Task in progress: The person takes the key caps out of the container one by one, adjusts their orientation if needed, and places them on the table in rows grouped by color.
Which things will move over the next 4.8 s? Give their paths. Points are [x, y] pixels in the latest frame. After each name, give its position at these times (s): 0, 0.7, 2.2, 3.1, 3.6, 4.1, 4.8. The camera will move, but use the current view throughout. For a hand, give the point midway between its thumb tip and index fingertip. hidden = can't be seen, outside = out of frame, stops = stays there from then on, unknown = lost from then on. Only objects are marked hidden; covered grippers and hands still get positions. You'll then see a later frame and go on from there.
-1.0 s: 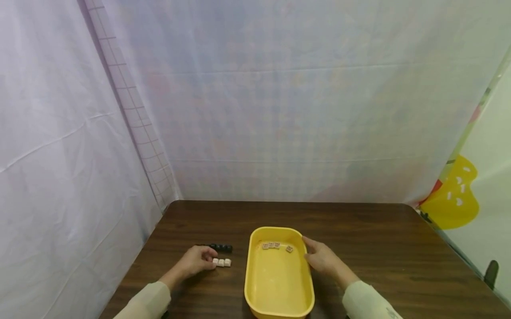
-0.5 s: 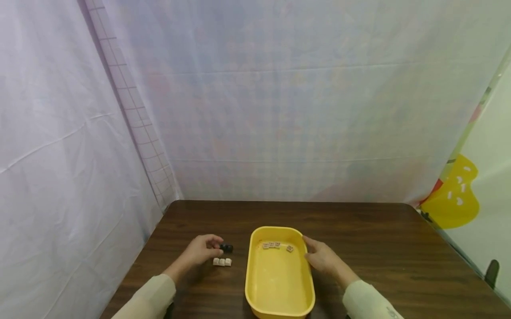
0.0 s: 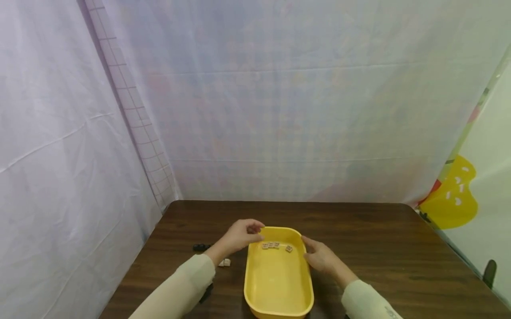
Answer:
light pink keycap: [289, 249] [288, 249] [288, 255] [283, 263] [283, 254] [284, 247] [244, 237]
left hand: [271, 231] [296, 241] [296, 253] [288, 263] [290, 254] [292, 245] [254, 235]

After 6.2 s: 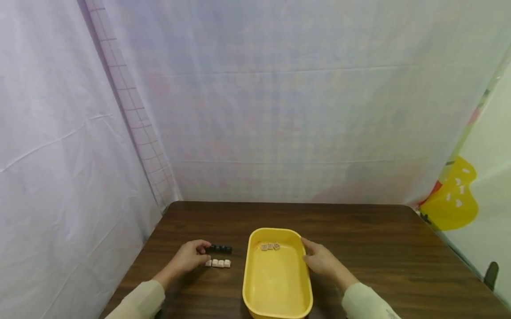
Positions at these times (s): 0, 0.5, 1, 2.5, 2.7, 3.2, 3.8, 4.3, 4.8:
light pink keycap: [264, 247] [264, 247] [264, 247] [265, 248] [265, 248] [269, 235] [265, 231] [262, 232] [258, 231]
left hand: [220, 250] [249, 234] [267, 235] [271, 246] [272, 246] [276, 232] [272, 230] [271, 230] [266, 230]

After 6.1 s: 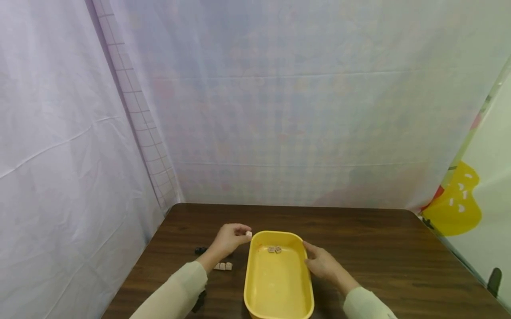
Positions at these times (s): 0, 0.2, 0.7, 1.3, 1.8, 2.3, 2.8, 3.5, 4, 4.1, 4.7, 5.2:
light pink keycap: [249, 234] [233, 238] [200, 258] [204, 264] stops
light pink keycap: [271, 250] [271, 250] [271, 250] [271, 250] [271, 250] [271, 250] [273, 249] [272, 250] [274, 236] [276, 236] [274, 237] [264, 235]
left hand: [259, 231] [243, 237] [211, 256] [214, 262] [223, 245] [269, 234] [281, 243] [279, 248] [281, 235] [283, 235] [281, 236] [274, 233]

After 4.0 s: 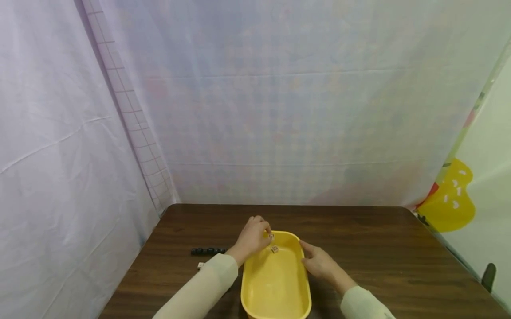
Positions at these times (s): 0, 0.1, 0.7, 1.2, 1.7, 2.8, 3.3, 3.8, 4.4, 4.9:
light pink keycap: [271, 236] [272, 236] [270, 237] [260, 236] [244, 246] hidden [231, 266] [204, 251] [194, 263] [195, 265]
left hand: [278, 235] [279, 235] [277, 236] [271, 233] [251, 236] [251, 277] [240, 265] [214, 247] [205, 260] [206, 262]

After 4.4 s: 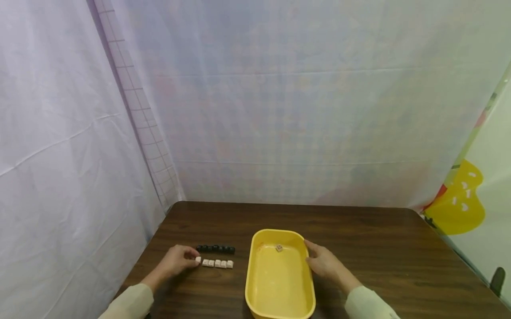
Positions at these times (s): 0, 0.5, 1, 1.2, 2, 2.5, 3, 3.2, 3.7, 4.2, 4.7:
light pink keycap: [279, 248] [279, 248] [279, 248] [279, 248] [281, 248] [280, 249] [281, 240] [283, 243] [283, 240] [275, 235] [241, 231]
left hand: [209, 257] [210, 259] [223, 243] [247, 235] [287, 244] [285, 246] [288, 239] [289, 243] [292, 241] [285, 233] [252, 230]

